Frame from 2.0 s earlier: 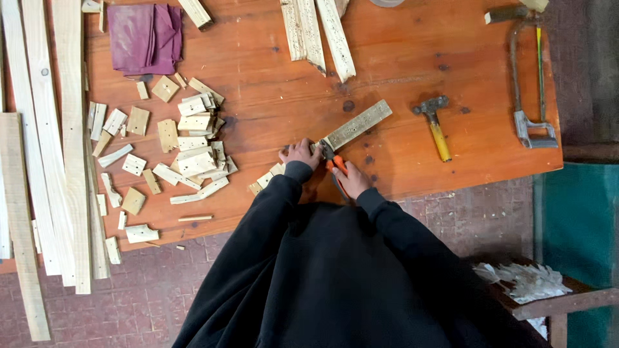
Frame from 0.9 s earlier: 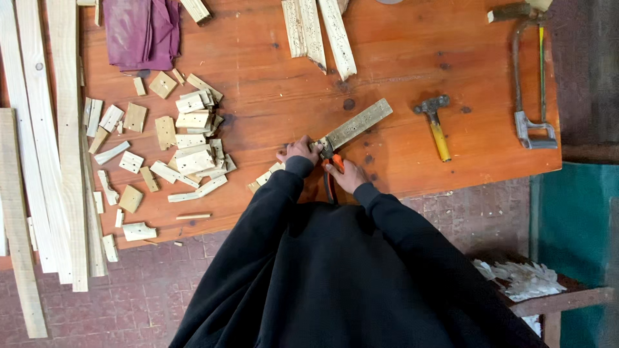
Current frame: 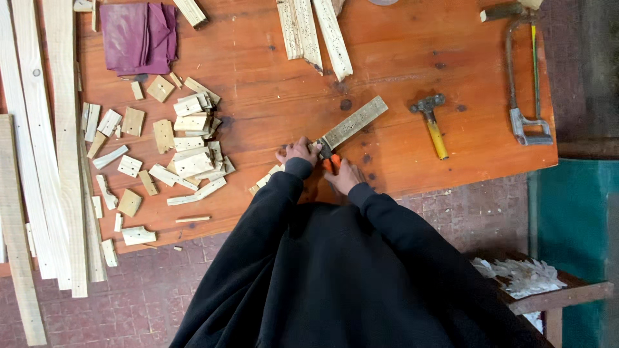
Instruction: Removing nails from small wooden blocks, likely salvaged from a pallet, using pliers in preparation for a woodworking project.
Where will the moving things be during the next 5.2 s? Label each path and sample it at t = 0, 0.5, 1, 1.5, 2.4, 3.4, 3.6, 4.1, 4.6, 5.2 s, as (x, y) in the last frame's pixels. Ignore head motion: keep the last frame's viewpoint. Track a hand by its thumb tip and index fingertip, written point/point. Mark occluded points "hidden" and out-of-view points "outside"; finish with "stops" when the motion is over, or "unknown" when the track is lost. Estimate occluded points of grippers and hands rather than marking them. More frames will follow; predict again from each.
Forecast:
orange-handled pliers: (330, 161) (334, 160) (347, 145) (343, 122) (341, 122) (317, 171) stops
left hand: (319, 146)/(311, 147) (320, 155)/(310, 143) (328, 161)/(315, 141) (323, 158)/(316, 140) (329, 158)/(318, 137) (301, 156)/(299, 152) (300, 156)/(298, 153) (305, 177)/(285, 154) (308, 179)/(286, 154) (311, 174)/(295, 148)
right hand: (326, 173)/(339, 167) (334, 163)/(343, 164) (337, 157)/(352, 149) (332, 136)/(354, 127) (332, 136)/(353, 125) (317, 179)/(329, 178) (304, 192)/(327, 168) (313, 192)/(325, 173) (309, 192)/(327, 165) (318, 190)/(327, 169)

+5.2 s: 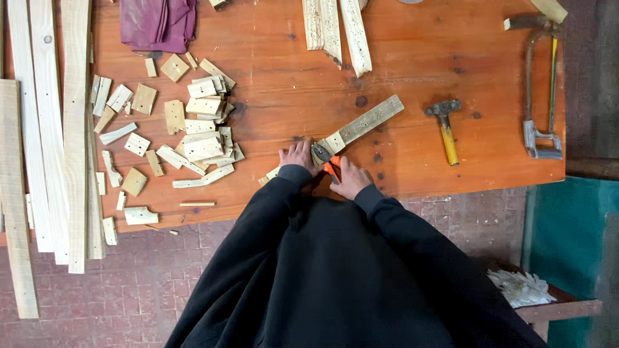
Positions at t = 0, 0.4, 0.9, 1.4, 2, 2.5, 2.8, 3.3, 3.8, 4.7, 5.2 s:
orange-handled pliers: (331, 164) (330, 164) (331, 163) (335, 160) (326, 156) (322, 159) (322, 159) (328, 163) (347, 156) (364, 143) (422, 92)
small metal nail: hidden hidden hidden hidden hidden hidden hidden (303, 130) (322, 131) (349, 123) (385, 73)
left hand: (325, 169)/(310, 141) (320, 166)/(311, 149) (320, 166)/(311, 150) (323, 160)/(314, 128) (298, 118)/(326, 126) (293, 118)/(324, 130) (296, 117)/(317, 129) (291, 117)/(314, 131) (316, 127)/(320, 126) (353, 123)/(353, 122) (386, 73)/(386, 73)
right hand: (332, 185)/(342, 165) (328, 186)/(341, 163) (329, 187)/(340, 167) (331, 183)/(339, 168) (320, 177)/(334, 156) (319, 180)/(326, 167) (319, 179)/(330, 169) (327, 183)/(339, 166) (340, 174)/(350, 167) (360, 157)/(369, 137) (417, 97)/(417, 90)

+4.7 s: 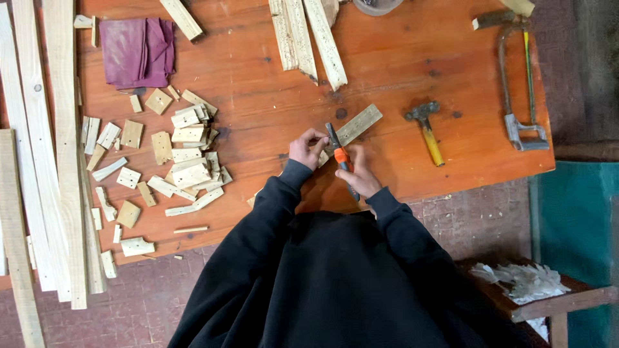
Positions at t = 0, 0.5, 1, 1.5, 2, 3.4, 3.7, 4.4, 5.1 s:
orange-handled pliers: (340, 156) (388, 103) (404, 65) (410, 67) (382, 106) (312, 158) (302, 164) (322, 170) (301, 189)
small tan wooden block with nail holes: hidden hidden hidden hidden hidden (266, 157) (208, 139) (181, 127) (181, 127)
small metal nail: (324, 138) (354, 87) (366, 18) (364, 3) hidden hidden hidden hidden hidden
left hand: (328, 138)/(328, 137) (355, 86)/(355, 86) (371, 19)/(370, 17) (366, 12)/(365, 4) (338, 101)/(337, 103) (260, 151)/(259, 146) (202, 135)/(198, 132) (193, 130)/(191, 126) (290, 195)/(274, 173)
right hand: (338, 170)/(345, 150) (384, 108)/(383, 101) (401, 71)/(404, 73) (405, 73)/(406, 72) (372, 116)/(372, 116) (302, 169)/(302, 171) (293, 177)/(292, 176) (312, 184)/(315, 183) (303, 212)/(312, 200)

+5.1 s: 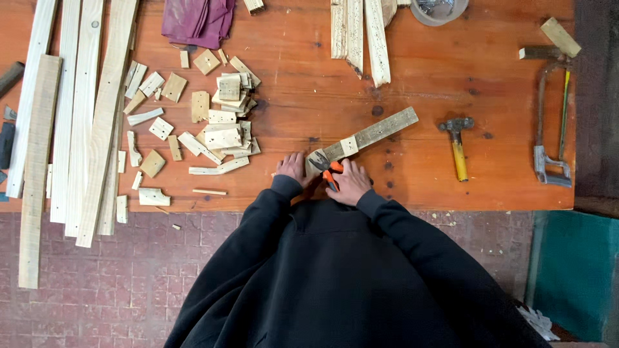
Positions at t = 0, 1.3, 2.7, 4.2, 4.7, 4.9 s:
orange-handled pliers: (330, 171) (328, 170) (330, 156) (448, 82) (451, 86) (439, 92)
small metal nail: hidden hidden hidden (409, 33) (431, 6) hidden
left hand: (316, 176)/(305, 152) (318, 170)/(303, 160) (320, 167)/(306, 152) (412, 31)/(408, 34) (431, 10)/(430, 9) (417, 26)/(413, 29)
right hand: (327, 193)/(337, 184) (333, 194)/(334, 176) (331, 182)/(334, 157) (437, 101)/(439, 93) (442, 105)/(442, 95) (431, 111)/(432, 102)

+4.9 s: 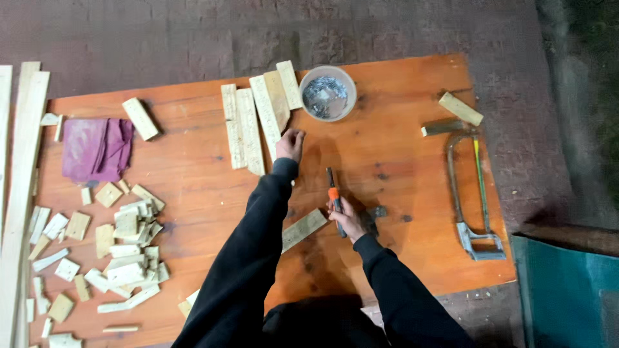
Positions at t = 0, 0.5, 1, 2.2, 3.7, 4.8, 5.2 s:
orange-handled pliers: (334, 195) (286, 244) (236, 279) (129, 241) (220, 308) (216, 280) (210, 282)
long weathered wooden slat: (288, 238) (288, 238) (288, 238) (288, 238) (271, 247) (272, 235) (272, 235)
small light wooden block with nail holes: hidden hidden (213, 290) (125, 239) (120, 223) stops
small rectangular wooden block: hidden hidden hidden (172, 318) (193, 299) (198, 269) (200, 265)
left hand: (303, 132)/(302, 133) (237, 218)/(241, 219) (221, 259)/(224, 255) (125, 233)/(120, 231) (215, 301)/(201, 276) (222, 262)/(213, 242) (224, 261)/(215, 241)
right hand: (328, 216)/(329, 205) (283, 267)/(284, 257) (228, 300)/(232, 295) (125, 268)/(132, 257) (217, 337)/(230, 323) (214, 308)/(220, 286) (202, 310)/(213, 287)

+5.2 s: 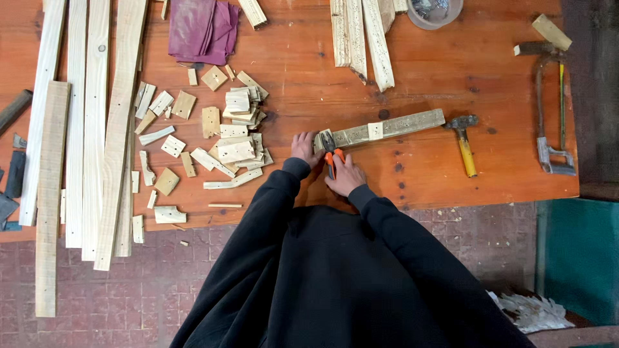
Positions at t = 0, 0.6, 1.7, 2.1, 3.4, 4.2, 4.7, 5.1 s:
orange-handled pliers: (333, 155) (335, 154) (338, 150) (340, 148) (439, 77) (454, 62) (415, 90) (376, 128)
small metal nail: hidden hidden hidden hidden (398, 61) (423, 11) hidden hidden
left hand: (324, 153)/(318, 132) (327, 151)/(319, 132) (323, 151)/(314, 137) (326, 143)/(318, 125) (400, 62)/(397, 62) (423, 17)/(424, 10) (375, 80)/(377, 81) (330, 128)/(336, 121)
right hand: (326, 178)/(332, 162) (330, 176)/(334, 161) (330, 174)/(338, 156) (335, 164)/(336, 144) (435, 87)/(432, 83) (449, 69)/(446, 65) (414, 102)/(411, 98) (374, 144)/(373, 139)

